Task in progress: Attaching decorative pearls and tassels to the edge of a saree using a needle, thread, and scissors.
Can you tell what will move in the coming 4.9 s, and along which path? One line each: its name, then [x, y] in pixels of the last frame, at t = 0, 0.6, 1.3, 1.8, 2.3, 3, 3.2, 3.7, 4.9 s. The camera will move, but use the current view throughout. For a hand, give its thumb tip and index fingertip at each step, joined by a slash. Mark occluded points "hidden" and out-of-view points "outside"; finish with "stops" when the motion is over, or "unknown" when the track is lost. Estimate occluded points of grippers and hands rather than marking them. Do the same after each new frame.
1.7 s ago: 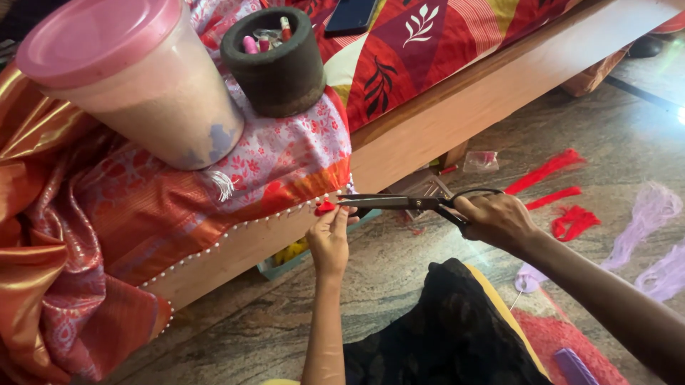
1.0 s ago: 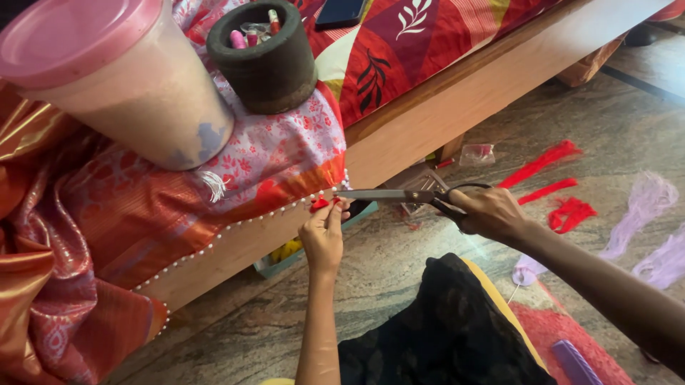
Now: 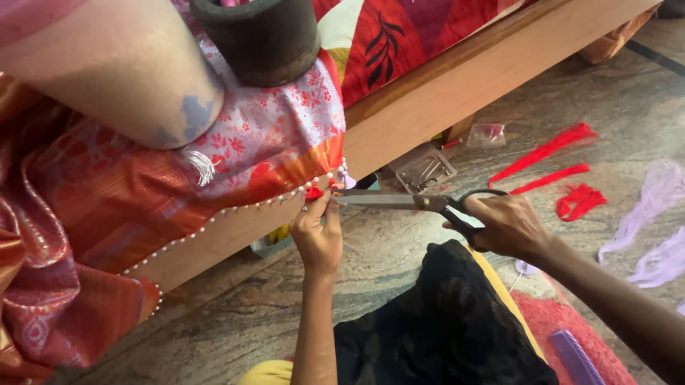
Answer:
large black-handled scissors: [423, 202] [418, 187] [471, 264] [459, 351] stops
left hand: [331, 199]/[332, 189] [332, 197]/[336, 192] [332, 192]/[342, 186] [336, 192]/[335, 181] [336, 196]/[333, 181] [339, 192]/[344, 185] [346, 196]/[352, 193] [337, 176]/[348, 175] [349, 188]/[350, 183]
right hand: [450, 230]/[466, 214] [466, 201]/[468, 190] [492, 280]/[492, 271] [456, 338]/[453, 334] [344, 192]/[337, 183] [339, 174]/[328, 181] [335, 180]/[330, 190] [343, 184]/[333, 189] [245, 162]/[233, 154]

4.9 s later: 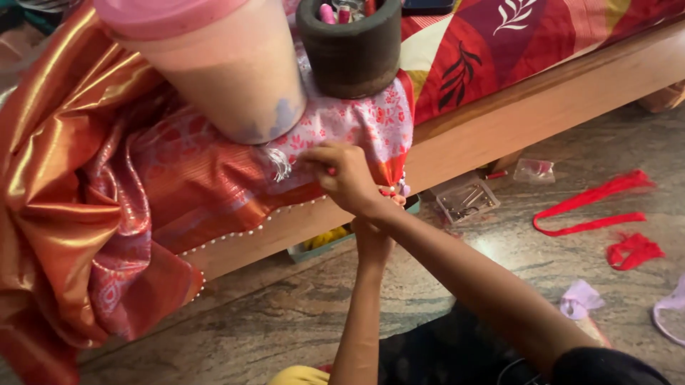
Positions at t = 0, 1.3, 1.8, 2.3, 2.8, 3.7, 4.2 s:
thin silver thread strand: [289, 161] [322, 208] hidden hidden hidden hidden [384, 204]
left hand: [397, 203]/[397, 199] [379, 200]/[389, 203] [378, 203]/[381, 203] [374, 203]/[379, 203] [374, 203]/[378, 204] [376, 205]/[381, 207] [378, 209]/[388, 208]
right hand: [308, 165]/[298, 157] [355, 236]/[356, 230] unknown

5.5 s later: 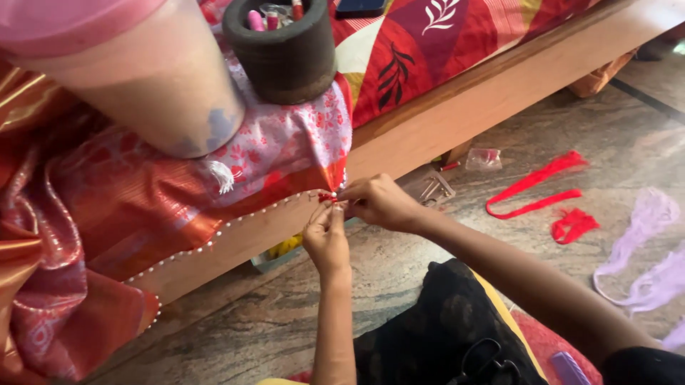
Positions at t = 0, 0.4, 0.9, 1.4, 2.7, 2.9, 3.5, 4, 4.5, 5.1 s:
thin silver thread strand: [330, 206] [333, 203] [339, 205] [345, 207] hidden hidden hidden hidden hidden hidden
left hand: [337, 206]/[341, 202] [332, 208]/[335, 206] [334, 212]/[336, 210] [337, 210]/[344, 209] [345, 213]/[339, 206] [347, 213]/[351, 212] [346, 209]/[349, 208] [347, 209]/[349, 208] [348, 209]/[349, 206] [350, 215]/[349, 217]
right hand: [348, 205]/[341, 198] [359, 209]/[343, 204] [329, 203]/[323, 197] [367, 207]/[357, 204] [353, 226]/[342, 217] [367, 202]/[361, 196] [357, 203]/[362, 208] [360, 199]/[353, 202] [355, 192]/[353, 199] [355, 204]/[350, 209]

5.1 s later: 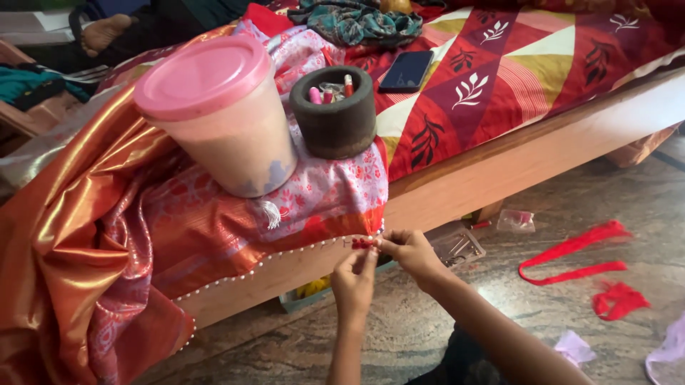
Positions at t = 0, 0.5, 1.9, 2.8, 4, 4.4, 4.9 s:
left hand: [372, 252]/[371, 253] [366, 247]/[365, 242] [366, 243]/[366, 243] [376, 241]/[375, 237] [369, 239]/[367, 239] [368, 238]/[367, 239] [360, 234]/[365, 239]
right hand: [378, 241]/[372, 245] [376, 240]/[373, 242] [378, 246]/[376, 239] [387, 237]/[387, 236] [382, 239]/[381, 240] [381, 241]/[379, 238] [391, 224]/[390, 224]

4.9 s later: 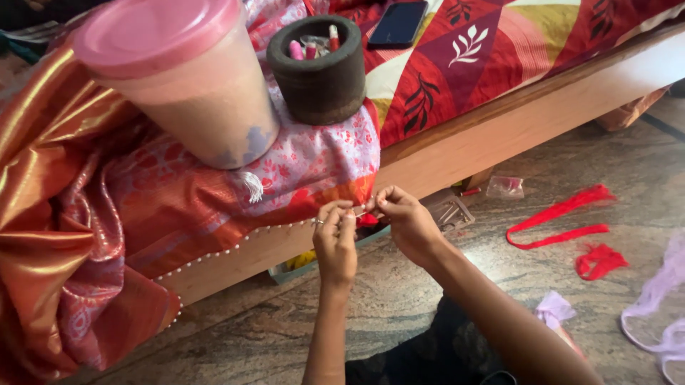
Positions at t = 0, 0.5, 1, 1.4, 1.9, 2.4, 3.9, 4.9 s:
large black-handled scissors: [498, 379] [498, 379] [498, 379] outside outside [479, 321] [437, 269] [435, 264]
small red tassel: [367, 220] [368, 219] [374, 203] [365, 207] [355, 206] [352, 208] [344, 210] [349, 198]
left hand: [348, 211]/[354, 216] [355, 198]/[353, 221] [349, 206]/[357, 193] [373, 204]/[351, 207] [345, 204]/[343, 209] [329, 204]/[336, 212] [341, 218]/[346, 223] [333, 200]/[338, 204]
right hand: [381, 199]/[380, 200] [370, 203]/[371, 203] [391, 218]/[391, 218] outside outside [484, 353]/[490, 333] [439, 289]/[449, 302] [445, 285]/[459, 307]

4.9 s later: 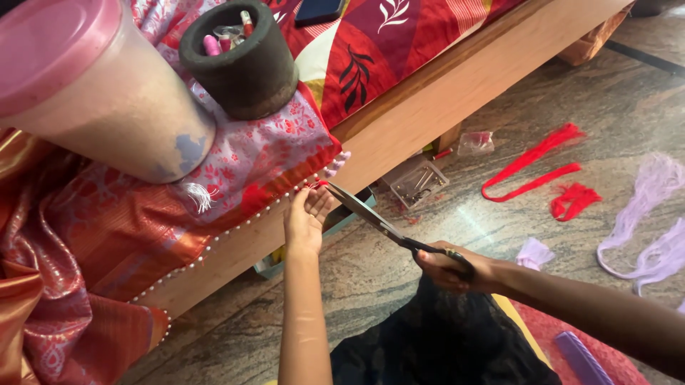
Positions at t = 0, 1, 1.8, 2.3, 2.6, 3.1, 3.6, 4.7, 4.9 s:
large black-handled scissors: [391, 232] [379, 231] [378, 228] [379, 228] [392, 221] [409, 213] [419, 220] [415, 208] [418, 197]
orange and lilac saree with pearl edging: [158, 232] [158, 232] [158, 232] [158, 232] [158, 232] [158, 232] [158, 232] [156, 222] [153, 218]
left hand: [304, 188]/[310, 192] [308, 193]/[313, 198] [310, 194]/[316, 200] [312, 195]/[317, 199] [310, 190]/[311, 185] [322, 189]/[322, 184] [327, 198]/[329, 196] [325, 179]/[322, 173] [323, 181]/[320, 173]
right hand: [423, 251]/[441, 269] [405, 243]/[425, 263] [406, 244]/[426, 261] [404, 251]/[419, 259] [422, 244]/[435, 254] [439, 239]/[458, 249] [440, 242]/[460, 251] [447, 233]/[464, 239] [455, 220]/[476, 215]

